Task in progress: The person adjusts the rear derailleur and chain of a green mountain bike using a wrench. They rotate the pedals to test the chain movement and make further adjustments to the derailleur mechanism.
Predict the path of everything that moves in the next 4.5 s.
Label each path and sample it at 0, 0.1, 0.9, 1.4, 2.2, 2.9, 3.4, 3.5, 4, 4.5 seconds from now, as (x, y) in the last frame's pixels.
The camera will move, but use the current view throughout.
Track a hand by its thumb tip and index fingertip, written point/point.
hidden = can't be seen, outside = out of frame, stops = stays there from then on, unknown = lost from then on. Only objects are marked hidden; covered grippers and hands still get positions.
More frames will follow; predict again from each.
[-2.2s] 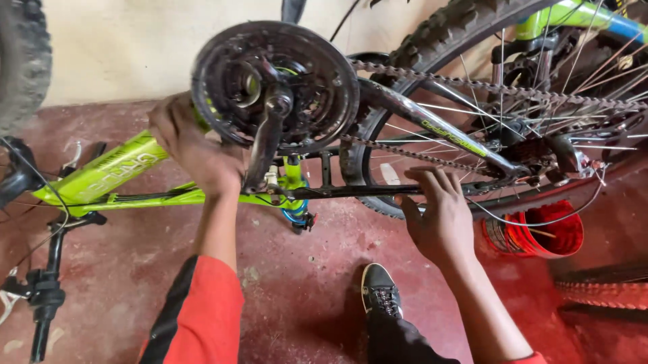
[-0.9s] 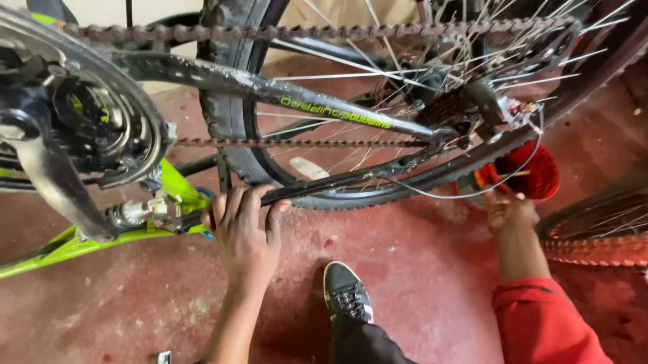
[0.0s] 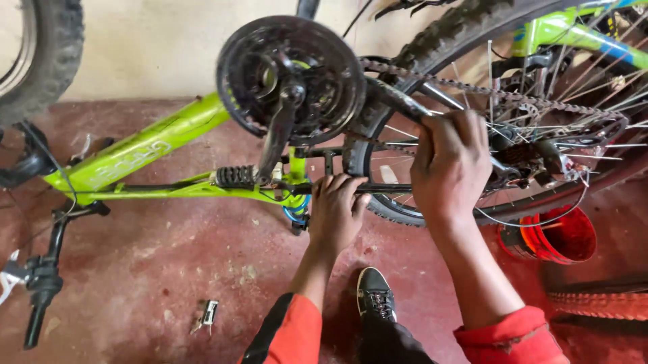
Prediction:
green mountain bike: (296, 162) (296, 162) (299, 162) (308, 158) (304, 158) (280, 160) (260, 155) (255, 154) (265, 157) (259, 166)
black crank arm with chainrings: (292, 93) (292, 93) (290, 85) (300, 78) (283, 89) (297, 93) (311, 89) (305, 91) (312, 106) hidden
left hand: (369, 196)/(365, 180) (371, 198)/(366, 178) (224, 162)/(243, 166) (215, 32)/outside (275, 161)/(275, 166) (222, 116)/(188, 93) (195, 120)/(196, 100) (194, 120)/(193, 105) (161, 158)/(138, 129) (71, 311)/(28, 328)
right hand: (422, 126)/(424, 126) (410, 121)/(426, 107) (416, 110)/(428, 103) (424, 118)/(435, 104) (419, 123)/(430, 108) (417, 124)/(434, 122) (347, 142)/(328, 127) (242, 195)/(233, 201) (193, 143)/(174, 123) (188, 165)/(183, 124)

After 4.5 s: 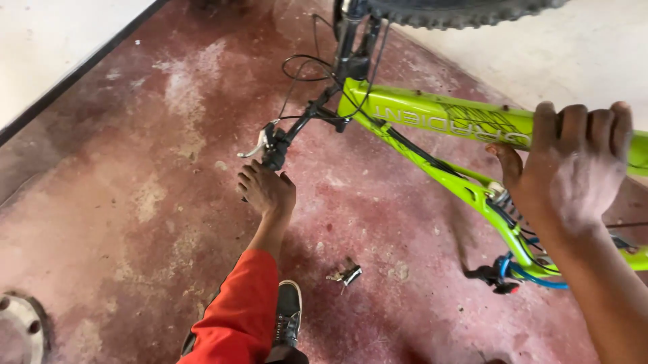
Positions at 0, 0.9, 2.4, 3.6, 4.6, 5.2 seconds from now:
green mountain bike: (567, 192) (509, 183) (500, 171) (508, 170) stops
left hand: (281, 174)/(255, 167) (270, 170)/(268, 173) (276, 176)/(270, 173) (290, 176)/(270, 170) (277, 168)/(265, 178) (284, 180)/(271, 168)
right hand: (500, 145)/(550, 107) (424, 129)/(429, 97) (383, 129)/(380, 99) (386, 135)/(381, 96) (379, 133)/(383, 98) (386, 128)/(383, 90)

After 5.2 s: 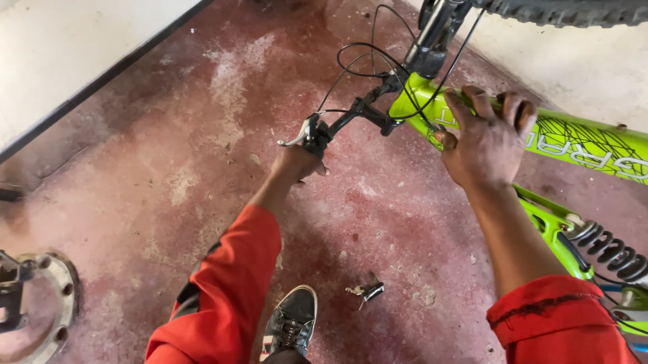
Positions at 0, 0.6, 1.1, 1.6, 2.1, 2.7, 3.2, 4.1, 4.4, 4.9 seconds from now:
green mountain bike: (577, 192) (588, 194) (636, 229) outside outside outside outside outside outside outside
left hand: (324, 174)/(311, 160) (312, 156)/(303, 161) (316, 161)/(303, 157) (412, 198)/(392, 177) outside outside outside outside outside unknown
right hand: (446, 134)/(450, 94) (470, 139)/(456, 95) (593, 150)/(642, 123) (593, 183)/(622, 129) (587, 180)/(583, 162) outside outside outside outside outside

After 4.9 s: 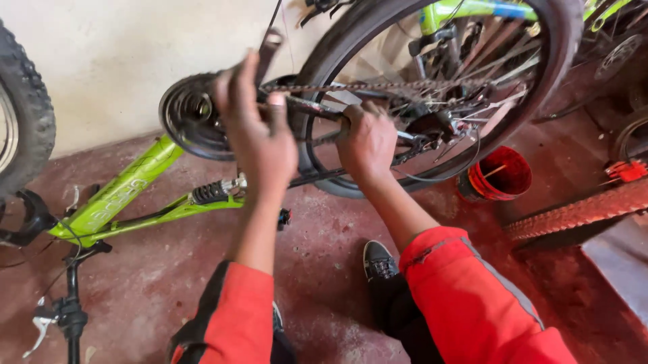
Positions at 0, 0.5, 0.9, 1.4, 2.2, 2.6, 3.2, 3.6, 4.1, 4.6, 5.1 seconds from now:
black crank arm with chainrings: (213, 116) (230, 114) (234, 112) (236, 110) (236, 118) (233, 117) (225, 117) (221, 114) (225, 114) (224, 116) (219, 121)
left hand: (274, 96)/(252, 52) (318, 142)/(312, 126) (226, 143)/(240, 153) (195, 93)/(134, 70) (277, 162)/(284, 164) (209, 138)/(220, 152) (235, 106)/(198, 64) (234, 96)/(205, 81) (238, 97)/(216, 92) (237, 99)/(213, 89) (232, 103)/(207, 95)
right hand: (343, 120)/(347, 119) (347, 121)/(355, 119) (348, 122)/(353, 120) (352, 120)/(353, 115) (350, 126)/(355, 122) (349, 126)/(355, 121) (343, 128)/(349, 124) (467, 96)/(475, 92) (447, 123)/(500, 104) (440, 140)/(494, 96) (436, 141)/(499, 87)

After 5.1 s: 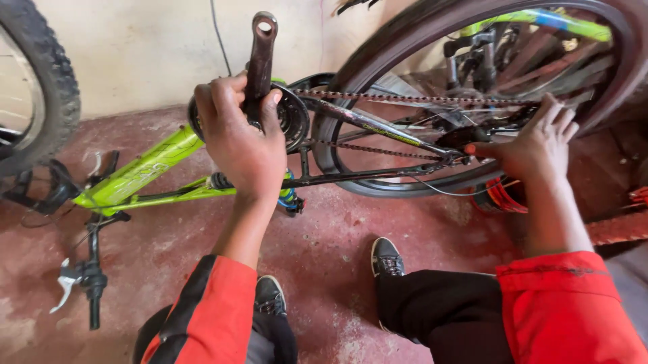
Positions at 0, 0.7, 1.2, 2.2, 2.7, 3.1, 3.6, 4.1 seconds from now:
green mountain bike: (279, 160) (273, 148) (273, 136) (338, 110) (341, 97) (344, 89) (342, 109) (331, 120)
black crank arm with chainrings: (255, 111) (230, 121) (215, 121) (250, 146) stops
left hand: (274, 95)/(251, 86) (288, 131)/(290, 116) (293, 150)/(299, 146) outside (552, 12)/outside (616, 135)/(611, 103) (517, 176)/(496, 139) (497, 178)/(481, 146)
right hand: (473, 149)/(550, 97) (469, 148)/(573, 106) (534, 114)/(560, 128) outside outside (624, 169)/(626, 153) (566, 135)/(561, 141) (566, 137)/(527, 133)

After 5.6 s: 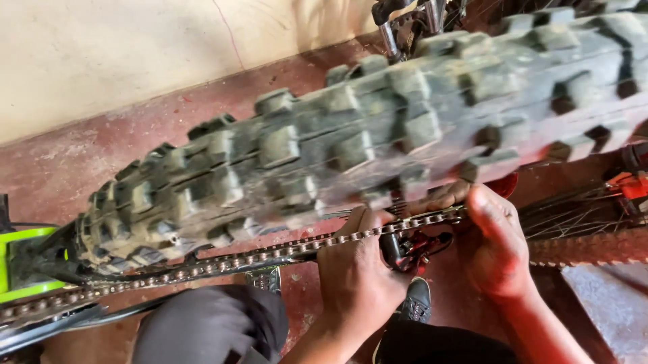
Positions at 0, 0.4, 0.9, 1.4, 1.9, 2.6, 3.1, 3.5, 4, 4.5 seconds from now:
green mountain bike: (122, 273) (103, 270) (81, 285) (121, 265) (120, 263) (122, 260) (123, 262) (131, 269) (130, 273) (134, 269)
left hand: (411, 252)/(393, 232) (408, 270)/(385, 243) (396, 286)/(354, 251) (377, 310)/(341, 258) (404, 273)/(384, 263) (415, 266)/(393, 236) (420, 266)/(424, 248) (422, 269)/(425, 264) (415, 266)/(422, 263) (433, 279)/(425, 253)
right hand: (478, 197)/(446, 208) (479, 175)/(419, 218) (441, 251)/(425, 277) (411, 265)/(400, 254) (476, 221)/(464, 210) (439, 224)/(433, 233) (444, 222)/(445, 238) (451, 218)/(443, 221) (450, 228)/(442, 229) (456, 234)/(440, 226)

